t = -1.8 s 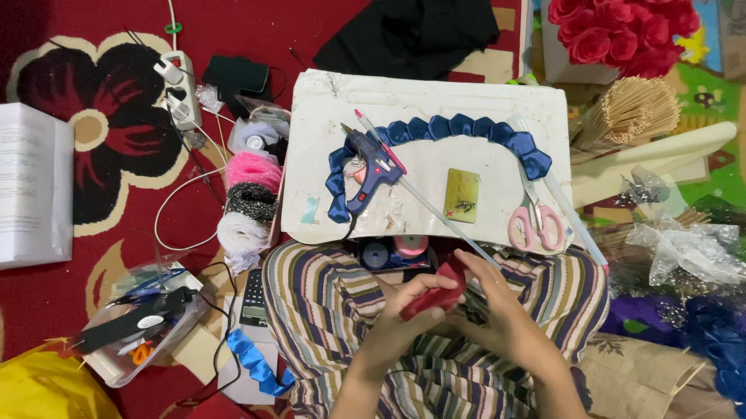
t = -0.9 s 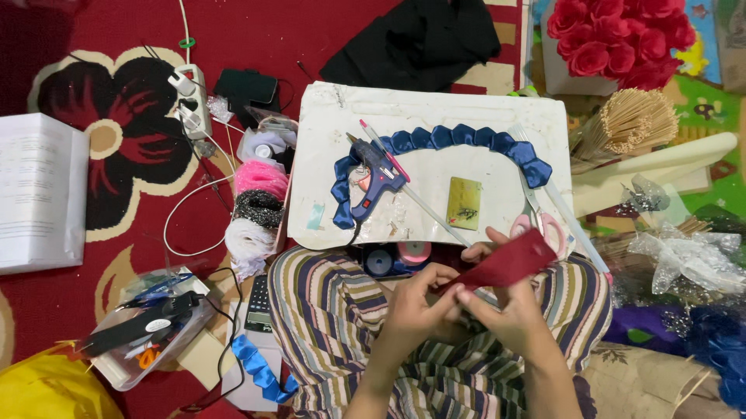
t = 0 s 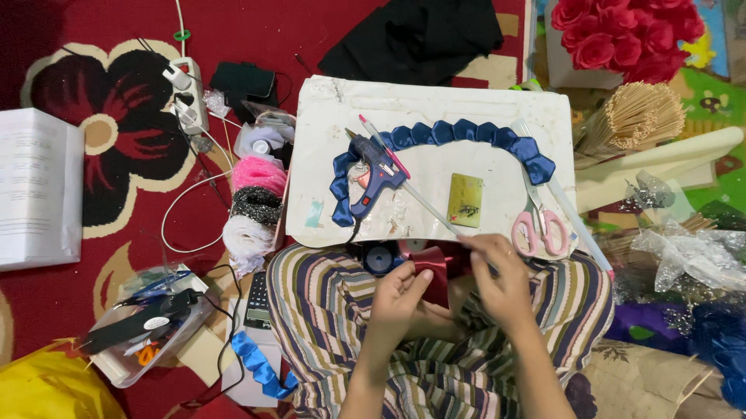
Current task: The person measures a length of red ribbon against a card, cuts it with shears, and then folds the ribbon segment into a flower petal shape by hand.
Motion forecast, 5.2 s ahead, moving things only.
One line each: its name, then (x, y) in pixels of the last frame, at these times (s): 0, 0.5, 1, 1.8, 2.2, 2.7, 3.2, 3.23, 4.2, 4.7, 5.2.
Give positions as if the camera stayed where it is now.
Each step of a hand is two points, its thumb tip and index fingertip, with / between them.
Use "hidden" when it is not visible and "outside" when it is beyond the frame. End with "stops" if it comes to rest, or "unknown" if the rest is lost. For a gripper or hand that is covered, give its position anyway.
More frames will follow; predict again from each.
dark red satin ribbon: (431, 271) (425, 270) (425, 269) (434, 269) (440, 271) (441, 277) (437, 266) (438, 266) (479, 283) (486, 276) (473, 267)
yellow-green plastic card: (465, 200) (465, 200) (465, 200) (447, 280) (447, 286) (449, 286) (436, 276) (437, 277) (475, 288) (487, 280) (475, 269)
left hand: (431, 273)/(443, 263) (424, 274)/(428, 251) (424, 279)/(418, 248) (437, 280)/(435, 254) (444, 293)/(444, 279) (439, 295)/(442, 289) (432, 286)/(435, 284) (433, 286)/(434, 284) (477, 307)/(488, 265) (472, 274)/(486, 273) (454, 272)/(469, 264)
right hand: (475, 253)/(459, 239) (460, 228)/(458, 198) (460, 208)/(475, 171) (455, 262)/(452, 259) (457, 259)/(453, 258) (476, 256)/(455, 240) (460, 275)/(460, 258) (461, 276)/(460, 261) (490, 286)/(489, 282) (503, 280)/(503, 273) (492, 274)/(490, 267)

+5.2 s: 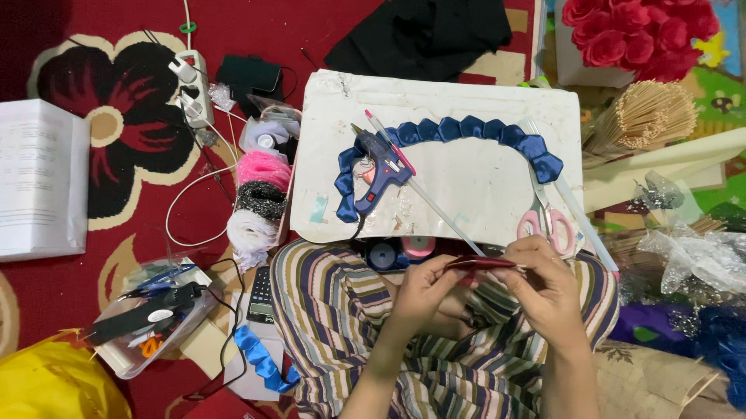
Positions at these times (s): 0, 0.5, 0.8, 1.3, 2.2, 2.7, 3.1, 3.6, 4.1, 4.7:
dark red satin ribbon: (480, 264) (463, 278) (458, 283) (455, 269) (437, 281) (447, 265) (463, 244) (442, 282) (447, 274) (458, 241)
yellow-green plastic card: (484, 267) (471, 275) (465, 281) (462, 269) (452, 278) (458, 265) (474, 241) (453, 279) (455, 271) (469, 241)
left hand: (461, 269)/(475, 262) (440, 255)/(453, 242) (445, 254)/(459, 244) (452, 265)/(462, 265) (428, 252)/(436, 240) (443, 258)/(452, 243) (453, 269)/(457, 263) (431, 255)/(438, 246) (438, 264)/(448, 259) (456, 267)/(459, 268)
right hand: (499, 272)/(497, 265) (491, 278)/(478, 271) (473, 281)/(474, 248) (474, 269)/(474, 252) (469, 283)/(461, 280) (469, 276)/(470, 267) (489, 245)/(491, 237) (470, 277)/(462, 278) (461, 279)/(467, 267) (469, 244)/(477, 235)

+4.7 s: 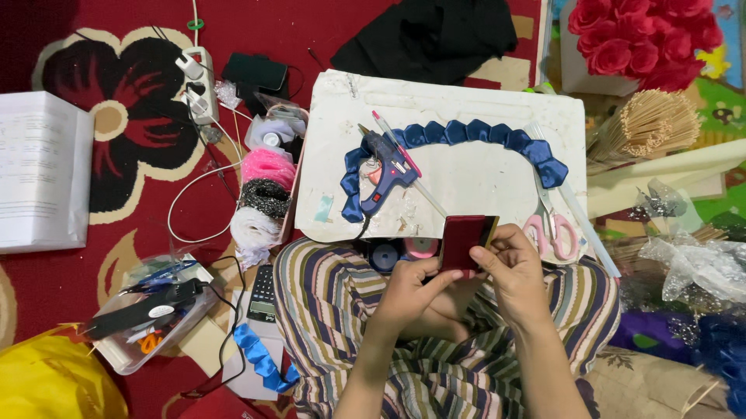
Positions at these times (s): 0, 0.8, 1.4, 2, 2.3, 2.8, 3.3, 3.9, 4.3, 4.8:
dark red satin ribbon: (464, 243) (443, 283) (461, 253) (443, 280) (447, 282) (469, 252) (466, 246) (449, 280) (477, 244) (448, 286)
yellow-green plastic card: (474, 243) (455, 281) (472, 251) (450, 277) (457, 280) (477, 252) (476, 245) (459, 275) (490, 243) (460, 284)
left hand: (462, 269)/(464, 271) (441, 260)/(448, 249) (452, 267)/(459, 261) (433, 255)/(444, 240) (436, 258)/(450, 245) (455, 274)/(463, 271) (456, 270)/(461, 267) (443, 255)/(448, 247) (469, 277)/(475, 275) (437, 254)/(451, 246)
right hand: (475, 247)/(482, 238) (465, 291)/(457, 285) (482, 258)/(483, 260) (461, 282)/(455, 265) (466, 287)/(469, 281) (490, 259)/(494, 250) (482, 254)/(487, 247) (466, 282)/(461, 272) (496, 253)/(499, 242) (478, 283)/(469, 284)

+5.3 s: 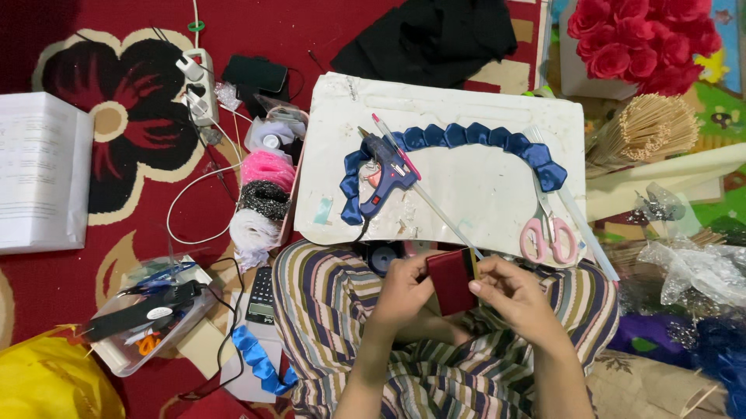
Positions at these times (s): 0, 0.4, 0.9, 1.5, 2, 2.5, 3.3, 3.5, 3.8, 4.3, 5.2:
dark red satin ribbon: (451, 282) (463, 251) (445, 296) (440, 279) (452, 254) (442, 287) (459, 248) (460, 264) (444, 286) (443, 288) (453, 286)
yellow-green plastic card: (460, 279) (472, 251) (460, 292) (452, 275) (463, 253) (451, 282) (469, 247) (467, 264) (458, 281) (454, 285) (463, 285)
left hand: (447, 268)/(458, 255) (467, 282)/(469, 281) (434, 268)/(451, 254) (439, 269)/(447, 269) (451, 277)/(452, 280) (430, 262)/(440, 246) (458, 279)/(459, 276) (446, 271)/(454, 268) (433, 262)/(441, 250) (435, 269)/(452, 256) (437, 265)/(452, 260)
right hand: (473, 284)/(469, 280) (485, 258)/(486, 251) (477, 281)/(465, 286) (466, 283)/(457, 281) (475, 258)/(471, 255) (465, 289)/(464, 267) (479, 257)/(481, 244) (475, 264)/(477, 259) (477, 289)/(463, 279) (462, 301)/(470, 299) (475, 275)/(464, 268)

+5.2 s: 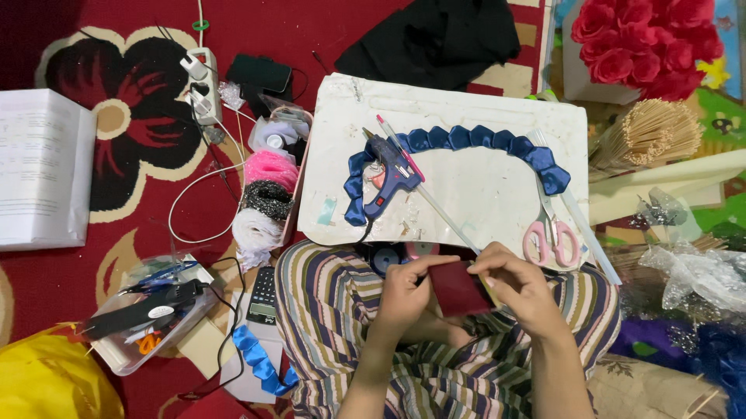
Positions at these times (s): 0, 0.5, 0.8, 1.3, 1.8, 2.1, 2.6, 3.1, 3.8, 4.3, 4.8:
dark red satin ribbon: (458, 287) (446, 286) (461, 260) (461, 249) (445, 287) (455, 276) (469, 261) (445, 281) (467, 261) (441, 289) (449, 293)
yellow-green plastic card: (469, 286) (457, 283) (470, 258) (470, 248) (459, 284) (467, 274) (476, 260) (454, 278) (476, 259) (457, 284) (462, 288)
left hand: (443, 266)/(457, 261) (436, 265)/(447, 251) (458, 279)/(467, 274) (465, 275)/(459, 283) (440, 259)/(449, 244) (452, 265)/(460, 256) (456, 270)/(464, 265) (436, 256)/(440, 243) (459, 277)/(465, 275) (428, 258)/(440, 245) (426, 261)/(447, 248)
right hand: (480, 277)/(469, 270) (469, 300)/(467, 300) (483, 276)/(480, 271) (482, 261)/(482, 255) (471, 289)/(472, 263) (475, 291)/(472, 279) (484, 262)/(480, 258) (467, 283)/(461, 265) (488, 264)/(489, 260) (475, 291)/(475, 265) (473, 297)/(459, 284)

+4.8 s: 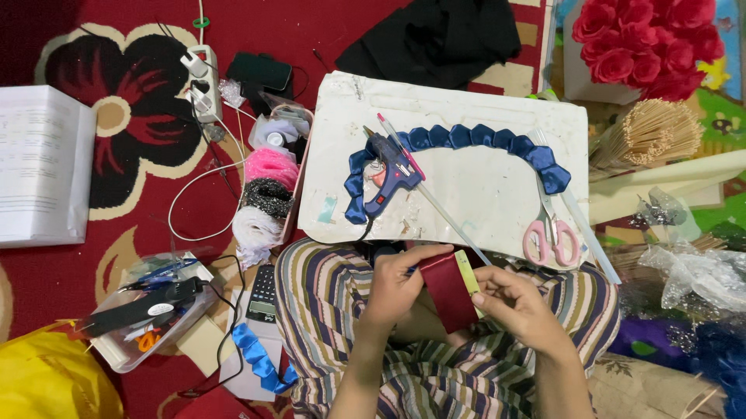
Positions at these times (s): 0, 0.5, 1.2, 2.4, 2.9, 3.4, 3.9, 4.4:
dark red satin ribbon: (449, 292) (452, 265) (443, 280) (457, 248) (441, 288) (459, 258) (455, 292) (454, 288)
yellow-green plastic card: (462, 287) (465, 264) (455, 276) (467, 247) (457, 284) (471, 256) (469, 288) (469, 282)
left hand: (426, 260)/(447, 247) (448, 270)/(440, 285) (420, 258)/(428, 238) (454, 276)/(457, 278) (437, 258)/(438, 241) (458, 275)/(458, 266) (434, 260)/(445, 247) (417, 256)/(438, 240)
right hand: (473, 296)/(459, 283) (475, 279)/(466, 265) (478, 279)/(469, 276) (478, 261)/(481, 248) (476, 292)/(475, 255) (481, 275)/(478, 261) (487, 267)/(469, 274) (507, 292)/(476, 283)

